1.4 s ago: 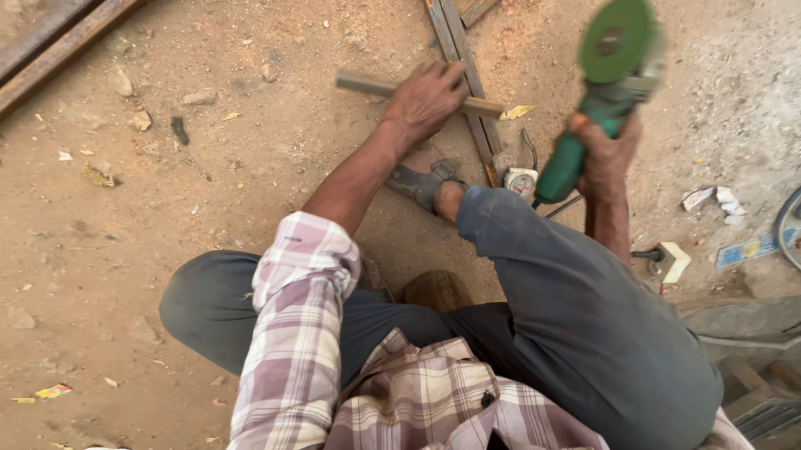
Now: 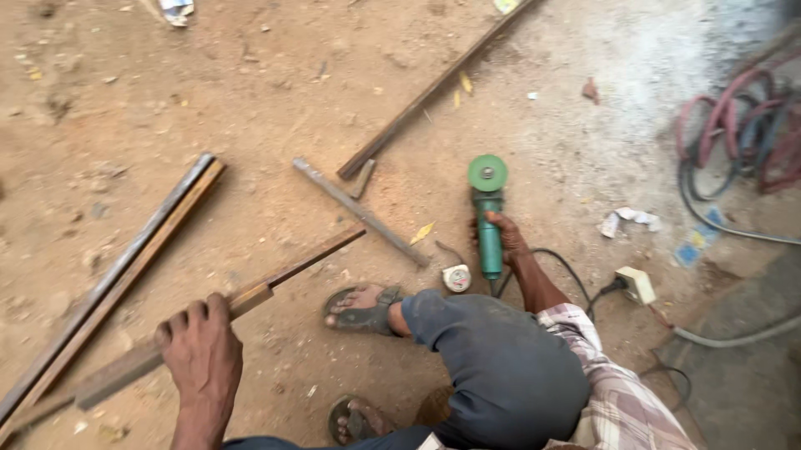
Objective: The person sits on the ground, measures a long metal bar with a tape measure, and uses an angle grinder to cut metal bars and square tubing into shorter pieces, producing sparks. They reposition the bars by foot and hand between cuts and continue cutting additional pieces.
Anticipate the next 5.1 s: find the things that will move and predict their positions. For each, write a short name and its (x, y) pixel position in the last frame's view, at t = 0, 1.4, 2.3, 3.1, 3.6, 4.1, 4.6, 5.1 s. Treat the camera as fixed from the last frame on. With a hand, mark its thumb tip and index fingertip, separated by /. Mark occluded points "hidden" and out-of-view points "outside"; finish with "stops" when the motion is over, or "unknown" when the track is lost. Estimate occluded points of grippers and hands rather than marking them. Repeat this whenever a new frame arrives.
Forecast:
green angle grinder: (488, 215) (474, 225) stops
short grey square tube: (175, 347) (220, 324) (228, 281) (131, 319) (116, 331) (121, 332) (126, 312) (117, 296)
rusty brown square tube: (257, 290) (260, 232) (264, 240) (283, 251) (285, 268) (312, 267) (325, 238) (319, 238)
left hand: (220, 322)/(221, 308) (244, 303)/(231, 291) (252, 255)/(256, 251) (111, 314)/(75, 271) (103, 314)/(99, 287) (118, 309)/(127, 287) (116, 286)/(117, 277) (135, 287)/(136, 283)
right hand: (487, 209)/(473, 211) (519, 208)/(541, 165) (338, 160)/(331, 107) (362, 204)/(363, 227) (355, 221)/(360, 246) (360, 220)/(369, 247) (350, 232)/(354, 242) (347, 243)/(354, 235)

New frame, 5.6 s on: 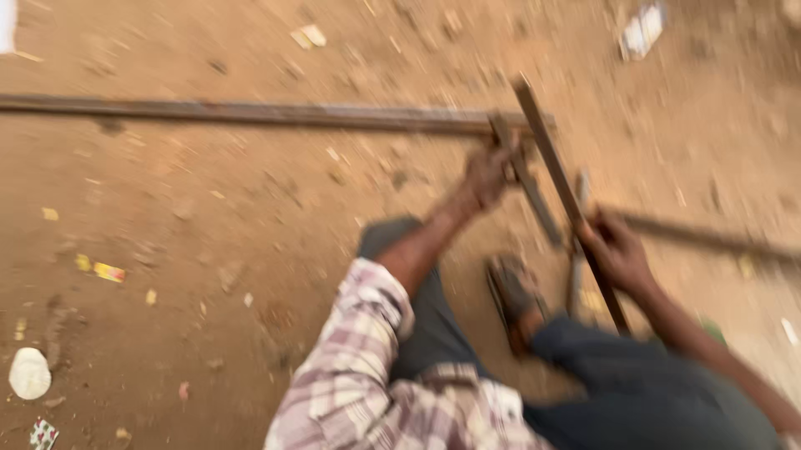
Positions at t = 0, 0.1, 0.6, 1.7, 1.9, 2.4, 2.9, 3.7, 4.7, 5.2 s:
green angle grinder: (711, 334) (711, 334) (711, 334) (711, 334) (711, 334) (711, 334) (711, 334) (711, 334) (711, 334) (693, 334)
short grey square tube: (526, 181) (528, 178) (526, 178) (531, 185) (544, 182) (549, 193) (525, 181) (527, 173) (533, 244) (539, 248)
rusty brown square tube: (572, 206) (563, 207) (559, 211) (564, 212) (574, 210) (565, 219) (565, 214) (576, 211) (566, 247) (571, 253)
left hand: (514, 138)/(516, 135) (520, 144)/(523, 135) (523, 148)/(497, 105) (530, 150)/(498, 118) (545, 162)/(516, 117) (553, 189)/(536, 132) (511, 142)/(467, 119) (506, 148)/(472, 111) (522, 246)/(541, 231) (531, 248)/(552, 234)
right hand: (581, 231)/(578, 226) (577, 234)/(571, 227) (580, 249)/(568, 226) (546, 236)/(571, 217) (554, 237)/(576, 214) (555, 251)/(562, 224) (566, 232)/(582, 225) (567, 234)/(583, 215) (660, 362)/(687, 386) (651, 358)/(655, 362)

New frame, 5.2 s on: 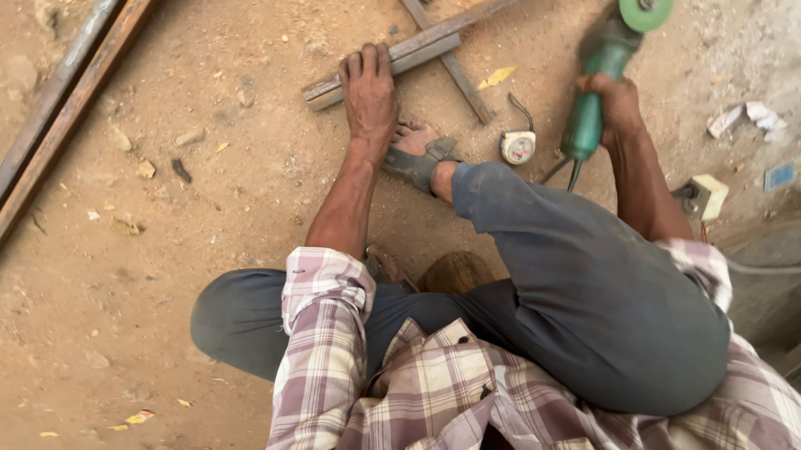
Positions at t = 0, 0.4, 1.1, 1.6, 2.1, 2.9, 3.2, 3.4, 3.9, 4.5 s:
green angle grinder: (603, 72) (559, 112) (517, 117) (506, 84) (495, 75) (497, 68) (499, 63) (500, 59) (498, 49) (503, 35)
rusty brown square tube: (419, 41) (419, 44) (422, 36) (452, 19) (450, 19) (447, 20) (446, 21) (446, 19) (443, 21) (439, 21)
left hand: (375, 79)/(380, 39) (374, 71)/(381, 35) (381, 65)/(384, 27) (386, 64)/(388, 28) (388, 61)/(390, 29) (394, 58)/(391, 39) stops
right hand: (578, 86)/(587, 73) (531, 144)/(536, 123) (527, 143)/(527, 120) (504, 105)/(517, 78) (492, 97)/(507, 67) (493, 89)/(509, 62) (493, 86)/(507, 60) (496, 82)/(508, 52) (496, 76)/(505, 42) (494, 64)/(507, 31)

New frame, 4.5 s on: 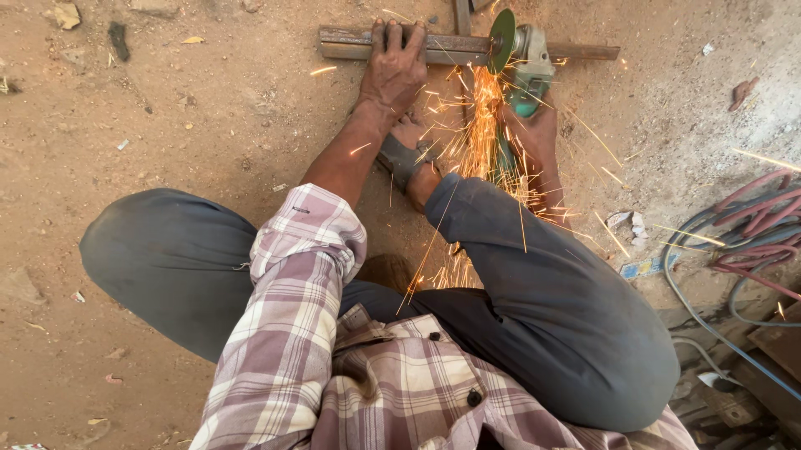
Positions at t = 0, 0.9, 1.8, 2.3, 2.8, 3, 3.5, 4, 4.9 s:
green angle grinder: (523, 85) (522, 124) (562, 178) (543, 183) (545, 183) (565, 176) stops
short grey square tube: (405, 55) (417, 52) (413, 20) (433, 22) stops
rusty brown square tube: (468, 44) (403, 41) (336, 3) outside outside (295, 11) (360, 66) (379, 107) (278, 30)
short rusty tube piece: hidden (567, 54) (567, 54) (567, 54) (567, 54) (567, 54) (477, 97) (417, 115) (536, 120)
left hand: (413, 48)/(421, 29) (405, 50)/(418, 22) (347, 31)/outside outside (299, 24)/outside (317, 28)/(302, 9) (371, 56)/(366, 36) (386, 69)/(384, 66) (299, 11)/(292, 1)
right hand: (497, 105)/(517, 83) (501, 140)/(512, 126) (566, 180)/(531, 164) (507, 182)/(518, 183) (516, 180)/(538, 205) (530, 139)/(550, 141) (462, 60)/(462, 36) (395, 84)/(392, 75) unknown

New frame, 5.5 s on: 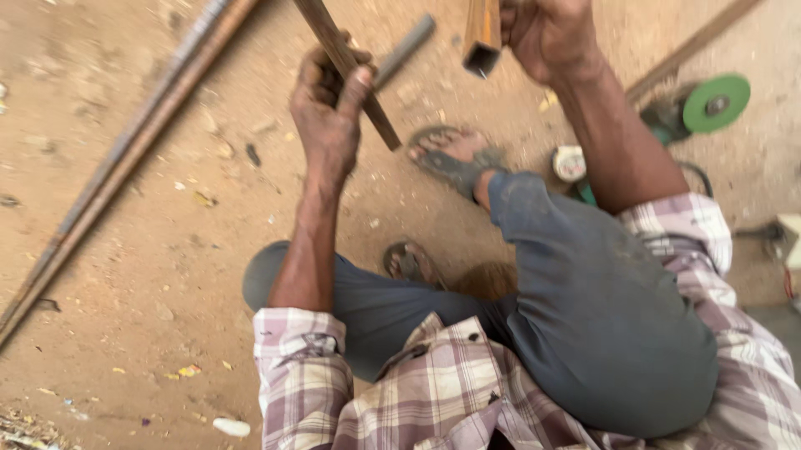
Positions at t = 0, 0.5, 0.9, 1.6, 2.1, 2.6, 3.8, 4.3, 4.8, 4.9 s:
green angle grinder: (670, 121) (670, 121) (670, 121) (670, 121) (670, 121) (670, 121) (670, 121) (670, 121) (648, 144) (648, 142)
rusty brown square tube: (347, 65) (351, 76) (372, 85) (389, 101) (369, 86) (379, 89) (434, 138) (437, 112) (437, 97) (438, 98)
grey steel square tube: (483, 27) (392, 79) (400, 85) (414, 93) (403, 95) (391, 95) (490, 110) (477, 84) (469, 74) (469, 74)
left hand: (365, 75)/(349, 48) (367, 80)/(361, 51) (386, 89)/(381, 58) (402, 100)/(395, 71) (379, 79)/(376, 63) (357, 100)/(291, 38) (439, 132)/(448, 96) (440, 107)/(438, 81) (432, 98)/(433, 72) (434, 98)/(434, 70)
right hand: outside/(501, 4) (410, 113)/(414, 94) (416, 118)/(411, 98) (429, 127)/(415, 109) (412, 135)/(413, 108) (415, 138)/(416, 84) (481, 115)/(479, 101) (489, 92)/(486, 70) (599, 181)/(628, 183) (595, 170)/(620, 170)

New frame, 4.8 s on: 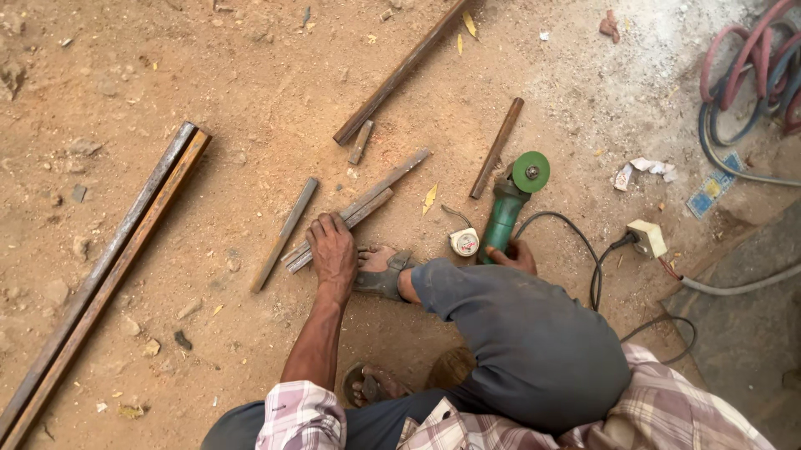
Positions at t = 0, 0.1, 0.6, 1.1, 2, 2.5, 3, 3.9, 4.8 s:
green angle grinder: (508, 210) (508, 209) (514, 201) (502, 200) (469, 211) (439, 201) (434, 193) (437, 188) (429, 187)
left hand: (337, 232)/(331, 213) (339, 231)/(331, 212) (339, 227)/(332, 204) (338, 235)/(330, 214) (363, 242)/(333, 213) (342, 228)/(331, 209) (345, 227)/(335, 215) (358, 234)/(335, 217) (346, 226)/(339, 217)
right hand: (490, 248)/(511, 241) (483, 241)/(501, 234) (499, 204)/(490, 205) (482, 232)/(488, 217) (448, 238)/(452, 219) (430, 230)/(435, 209) (426, 230)/(431, 208) (433, 225)/(434, 206) (422, 223)/(423, 202)

